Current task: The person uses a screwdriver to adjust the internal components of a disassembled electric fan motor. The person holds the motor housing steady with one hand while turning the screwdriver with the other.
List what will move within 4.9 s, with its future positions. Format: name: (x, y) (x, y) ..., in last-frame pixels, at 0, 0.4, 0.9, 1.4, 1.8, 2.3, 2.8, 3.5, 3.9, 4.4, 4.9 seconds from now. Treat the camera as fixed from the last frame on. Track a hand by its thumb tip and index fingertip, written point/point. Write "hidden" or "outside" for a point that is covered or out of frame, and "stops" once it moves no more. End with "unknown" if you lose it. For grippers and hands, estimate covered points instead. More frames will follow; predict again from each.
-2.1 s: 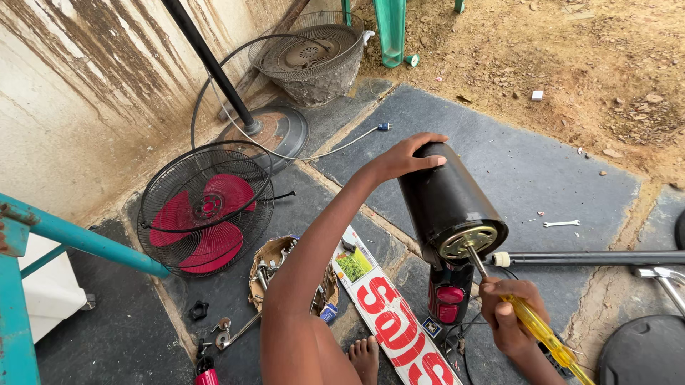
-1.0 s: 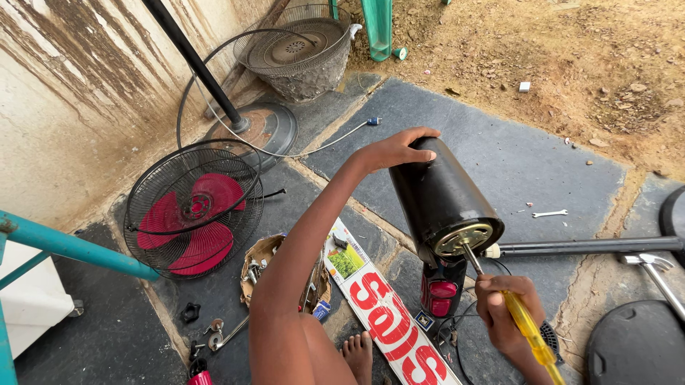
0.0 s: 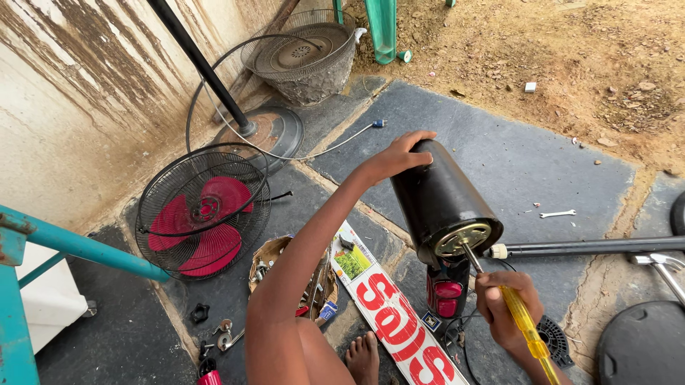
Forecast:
fan motor in black housing: (445, 205) (446, 205) (447, 204) (446, 202) (441, 202) (445, 202) (455, 201) (448, 206) (443, 207) (425, 209) (424, 209)
yellow-handled screwdriver: (529, 332) (528, 332) (525, 332) (517, 327) (513, 328) (528, 327) (532, 329) (553, 311) (606, 301) (507, 264) (498, 273)
left hand: (432, 162)/(433, 134) (429, 160)/(436, 134) (435, 159)/(441, 134) (435, 155)/(457, 130) (430, 155)/(449, 128) (431, 158)/(447, 120) (443, 158)/(457, 123) (450, 158)/(445, 148) (449, 162)/(435, 149) (431, 159)/(421, 152) (424, 154)/(417, 152)
right hand: (493, 289)/(486, 281) (491, 288)/(486, 278) (488, 289)/(484, 280) (481, 286)/(477, 276) (477, 288)/(471, 278) (493, 281)/(487, 275) (498, 280)/(495, 271) (516, 288)/(496, 275) (530, 271)/(520, 262) (508, 285)/(543, 298) (498, 291)/(533, 314)

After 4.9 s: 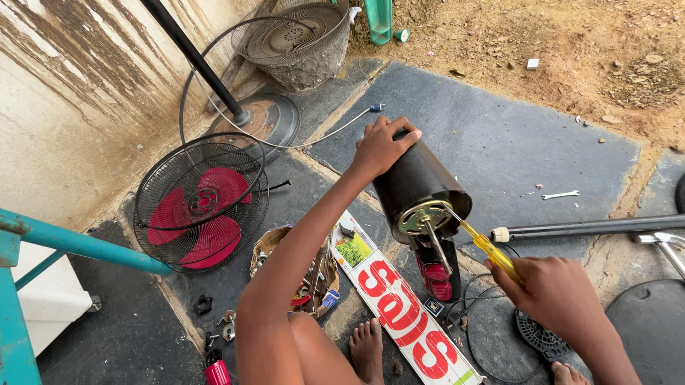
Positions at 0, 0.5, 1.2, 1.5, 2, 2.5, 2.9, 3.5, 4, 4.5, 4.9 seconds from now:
fan motor in black housing: (421, 192) (424, 188) (426, 185) (425, 186) (432, 186) (448, 183) (462, 180) (487, 180) (497, 191) (478, 188) (457, 188)
yellow-handled screwdriver: (495, 255) (495, 244) (496, 245) (495, 237) (492, 265) (497, 242) (518, 231) (543, 224) (540, 256) (537, 327) (501, 272)
left hand: (420, 136)/(413, 135) (422, 132)/(413, 132) (425, 130)/(416, 130) (424, 129)/(415, 129) (430, 129)/(423, 128) (437, 128)/(427, 129) (455, 126)/(443, 125) (481, 128)/(465, 124) (500, 138)/(487, 128) (477, 133)/(467, 127) (452, 132)/(447, 126)
right hand: (495, 272)/(530, 293) (496, 261)/(528, 277) (501, 268)/(529, 281) (499, 259)/(529, 276) (499, 290)/(525, 299) (493, 256)/(536, 296) (519, 246)/(558, 276) (539, 241)/(577, 265) (535, 281)/(577, 319) (537, 350)/(546, 329) (532, 316)/(516, 262)

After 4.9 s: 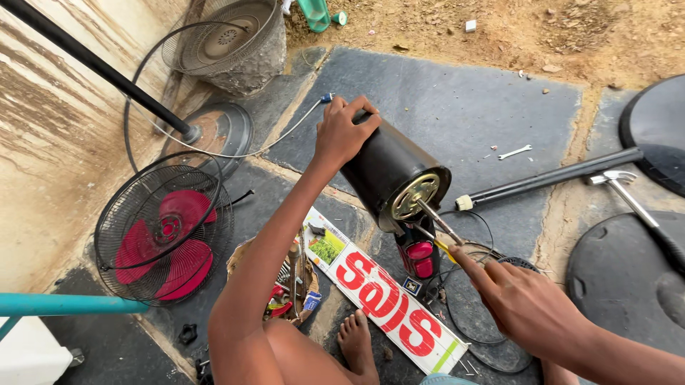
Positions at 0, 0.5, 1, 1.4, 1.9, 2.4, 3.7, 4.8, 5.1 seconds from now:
fan motor in black housing: (396, 175) (390, 173) (390, 170) (386, 171) (385, 169) (384, 169) (362, 178) (374, 178) (378, 179)
yellow-handled screwdriver: (448, 251) (441, 244) (442, 241) (438, 238) (428, 245) (434, 241) (432, 247) (421, 228) (431, 231)
left hand: (378, 120)/(373, 115) (371, 118)/(366, 113) (368, 117)/(363, 114) (362, 119)/(356, 116) (361, 118)/(354, 115) (360, 117)/(355, 116) (345, 125)/(345, 120) (357, 121)/(360, 117) (365, 123)/(368, 118)
right hand: (483, 288)/(460, 239) (471, 274)/(437, 233) (477, 266)/(434, 237) (467, 265)/(425, 232) (464, 272)/(421, 237) (469, 266)/(423, 239) (456, 285)/(436, 240) (432, 252)/(427, 216) (441, 247)/(428, 217)

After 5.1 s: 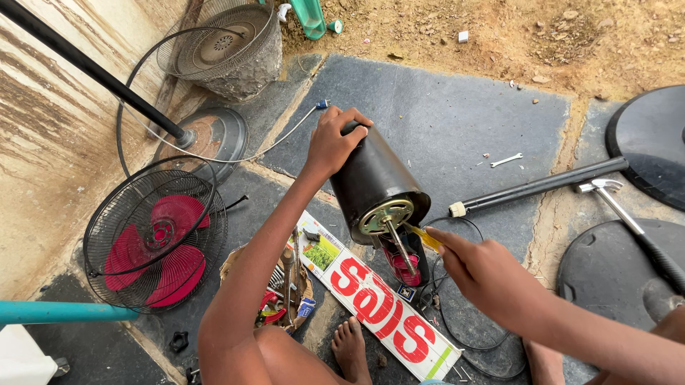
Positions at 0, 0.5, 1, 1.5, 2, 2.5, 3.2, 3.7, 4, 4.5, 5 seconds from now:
yellow-handled screwdriver: (429, 240) (450, 244) (433, 241) (437, 238) (423, 234) (419, 241) (425, 252) (438, 250) (440, 251) (444, 247) (432, 240)
left hand: (365, 132)/(368, 127) (369, 133)/(372, 126) (373, 131)/(376, 127) (371, 129)/(376, 124) (354, 133)/(361, 128) (358, 135)/(366, 129) (363, 133)/(372, 127) (364, 132)/(373, 126) (363, 132)/(373, 126) (370, 132)/(378, 127) (373, 131)/(382, 126)
right hand: (439, 256)/(426, 226) (461, 267)/(450, 223) (444, 260)/(443, 245) (447, 258)/(450, 247) (431, 252)/(434, 240) (428, 251)/(428, 261) (440, 272)/(449, 275) (457, 279)/(467, 266) (456, 288)/(466, 268) (450, 284)/(464, 262) (442, 273)/(450, 251)

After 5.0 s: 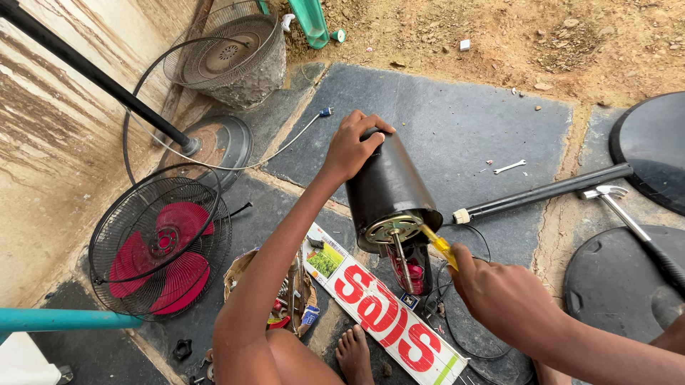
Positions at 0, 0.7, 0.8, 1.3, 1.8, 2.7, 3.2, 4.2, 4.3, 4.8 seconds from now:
yellow-handled screwdriver: (442, 246) (441, 236) (451, 237) (453, 233) (450, 243) (464, 234) (465, 235) (455, 227) (458, 229) (453, 226)
right hand: (453, 279)/(460, 256) (453, 265)/(441, 219) (458, 261)/(443, 218) (455, 258)/(446, 218) (459, 266)/(444, 222) (471, 259)/(459, 220) (466, 257)/(457, 217) (461, 254)/(454, 215) (463, 256)/(457, 215) (458, 251)/(448, 212)

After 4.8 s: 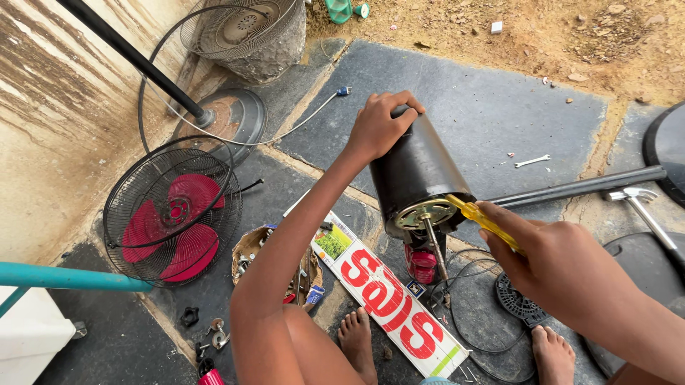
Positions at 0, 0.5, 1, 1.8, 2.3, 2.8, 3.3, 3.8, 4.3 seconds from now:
yellow-handled screwdriver: (483, 219) (479, 222) (485, 224) (484, 232) (477, 228) (474, 226) (472, 225) (483, 226) (492, 230)
right hand: (487, 246)/(479, 204) (482, 246)/(480, 209) (487, 248)/(485, 215) (488, 255)/(484, 221) (478, 250)/(475, 217) (472, 247)/(465, 212) (475, 248)/(470, 209) (485, 251)/(477, 213) (493, 250)/(484, 216)

